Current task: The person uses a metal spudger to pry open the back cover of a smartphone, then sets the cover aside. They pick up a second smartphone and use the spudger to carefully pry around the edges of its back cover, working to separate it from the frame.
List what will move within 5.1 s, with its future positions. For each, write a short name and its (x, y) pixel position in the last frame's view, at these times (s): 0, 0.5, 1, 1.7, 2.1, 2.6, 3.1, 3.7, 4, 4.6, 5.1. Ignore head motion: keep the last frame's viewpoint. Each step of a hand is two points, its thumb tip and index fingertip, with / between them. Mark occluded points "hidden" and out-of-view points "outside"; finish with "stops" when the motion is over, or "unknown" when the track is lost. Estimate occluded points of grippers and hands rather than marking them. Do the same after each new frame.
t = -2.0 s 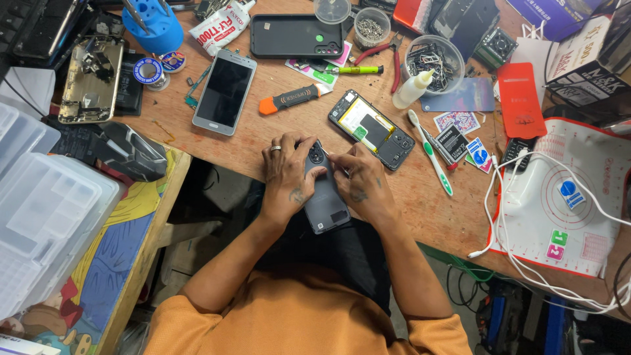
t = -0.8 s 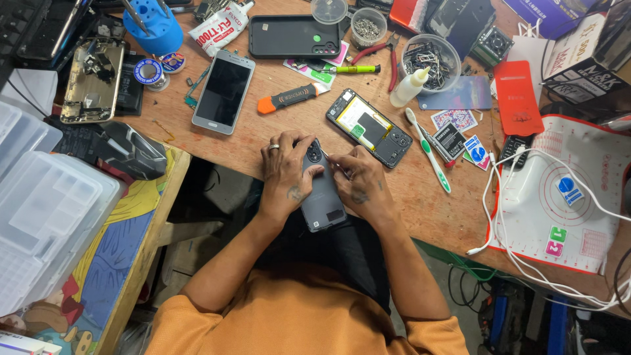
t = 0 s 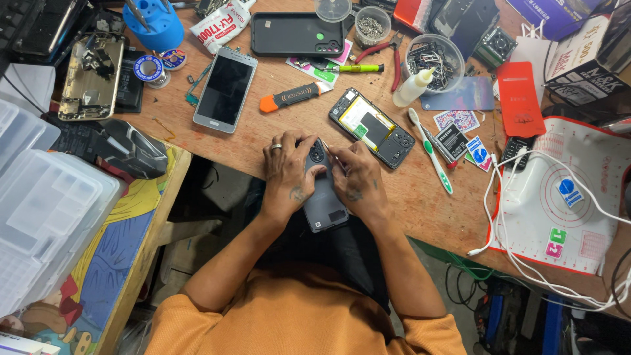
thin metal spudger: (335, 159) (335, 164) (335, 163) (339, 157) (341, 147) (331, 142) (332, 140) (351, 142) (369, 150) (363, 162) (349, 159)
left hand: (323, 169)/(314, 136) (323, 169)/(313, 136) (323, 169)/(314, 136) (323, 170)/(314, 136) (324, 172)/(311, 129) (324, 174)/(309, 126) (322, 173)/(310, 128) (326, 174)/(312, 129) (325, 174)/(312, 129) (327, 175)/(314, 128) (339, 180)/(316, 142)
right hand: (332, 161)/(329, 150) (334, 171)/(330, 157) (332, 166)/(330, 157) (335, 159)/(332, 143) (342, 153)/(343, 146) (327, 146)/(333, 146) (331, 146)/(336, 143) (349, 147)/(355, 148) (360, 149)/(364, 156) (353, 160)/(362, 165) (347, 163)/(348, 148)

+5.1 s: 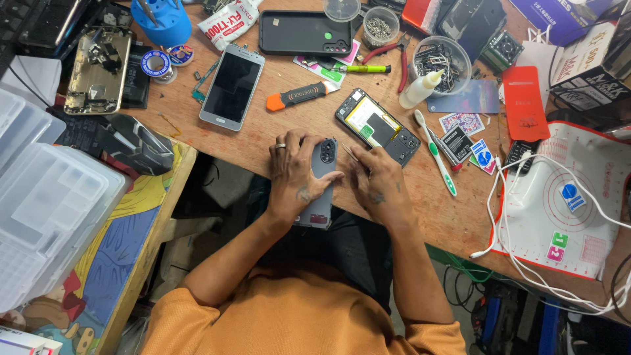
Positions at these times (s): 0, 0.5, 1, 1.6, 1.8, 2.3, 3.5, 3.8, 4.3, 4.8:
gray phone back cover: (317, 184) (315, 185) (314, 184) (314, 184) (313, 186) (312, 187) (300, 149) (300, 153) stops
thin metal spudger: (354, 158) (348, 160) (346, 157) (354, 150) (347, 147) (340, 144) (353, 171) (362, 173) (352, 172) (352, 171)
left hand: (343, 179)/(321, 140) (337, 181)/(326, 140) (336, 184)/(325, 142) (336, 183)/(325, 142) (333, 185)/(327, 145) (333, 185)/(327, 145) (336, 176)/(337, 151) (334, 176)/(331, 146) stops
right hand: (352, 162)/(353, 147) (346, 167)/(346, 157) (342, 162)/(342, 155) (352, 155)/(352, 143) (343, 150)/(346, 145) (339, 150)/(347, 146) (353, 176)/(353, 163) (361, 179)/(362, 163) (354, 179)/(351, 168) (352, 177)/(351, 170)

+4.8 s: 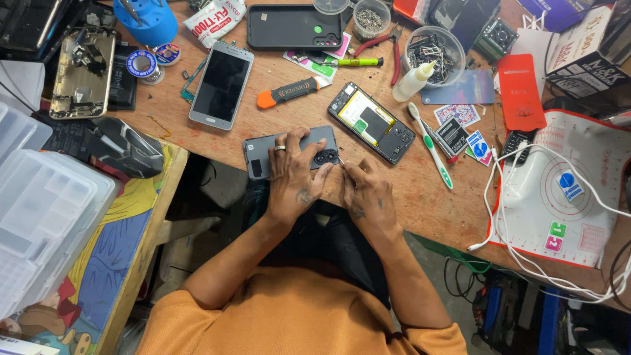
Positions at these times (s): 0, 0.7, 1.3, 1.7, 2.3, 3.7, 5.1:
thin metal spudger: (345, 167) (344, 161) (345, 160) (344, 158) (352, 152) (351, 166) (343, 153)
right hand: (345, 173)/(344, 166) (343, 165)/(342, 151) (343, 166)/(342, 154) (342, 164)/(340, 152) (347, 156)/(348, 148) (347, 168)/(346, 153) (342, 154)/(341, 145)

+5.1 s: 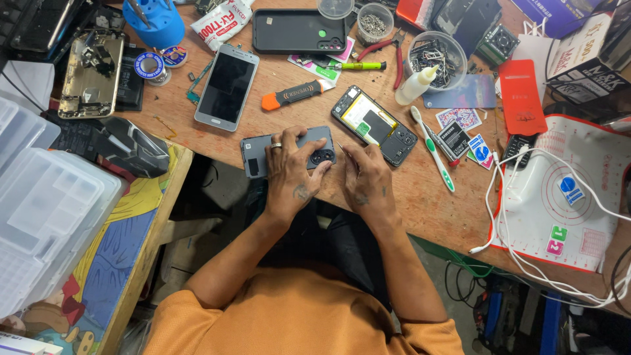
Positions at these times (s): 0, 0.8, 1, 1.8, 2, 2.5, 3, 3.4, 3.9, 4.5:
thin metal spudger: (347, 155) (337, 141) (342, 139) (344, 166) (346, 166) (344, 164) stops
right hand: (346, 156)/(345, 147) (333, 151)/(342, 145) (338, 150)/(348, 145) (345, 171)/(346, 164) (345, 170)/(346, 165) (341, 169)/(343, 166) (342, 167)/(343, 164) (341, 166)/(342, 166) (341, 165)/(341, 162) (342, 167)/(344, 165)

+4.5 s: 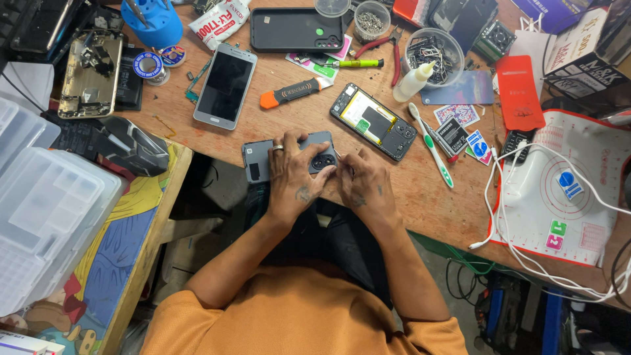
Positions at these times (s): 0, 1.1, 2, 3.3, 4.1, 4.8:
right hand: (341, 165)/(343, 163) (341, 157)/(344, 156) (339, 158)/(340, 154) (337, 161)/(340, 159) (339, 151)/(340, 149) (338, 159)/(341, 156)

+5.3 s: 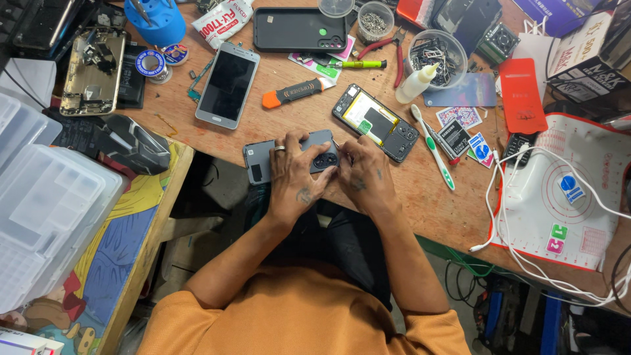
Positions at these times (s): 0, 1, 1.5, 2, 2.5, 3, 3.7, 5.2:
gray phone back cover: (290, 157) (290, 156) (289, 155) (290, 156) (289, 156) (295, 157) (325, 150) (322, 143)
thin metal spudger: (339, 148) (341, 151) (339, 146) (339, 145) (338, 142) (357, 165) (384, 166) (354, 174)
left hand: (335, 172)/(327, 146) (335, 172)/(327, 145) (334, 172)/(327, 146) (334, 171)/(327, 145) (333, 172)/(326, 147) (331, 163)/(330, 146) (363, 199)/(348, 204) (341, 174)/(337, 148)
right hand: (340, 154)/(341, 152) (340, 155)/(343, 152) (338, 150)/(341, 149) (339, 151)/(340, 147) (338, 146)/(340, 145) (357, 168)/(356, 159) (382, 170)/(382, 161) (354, 182)/(353, 173)

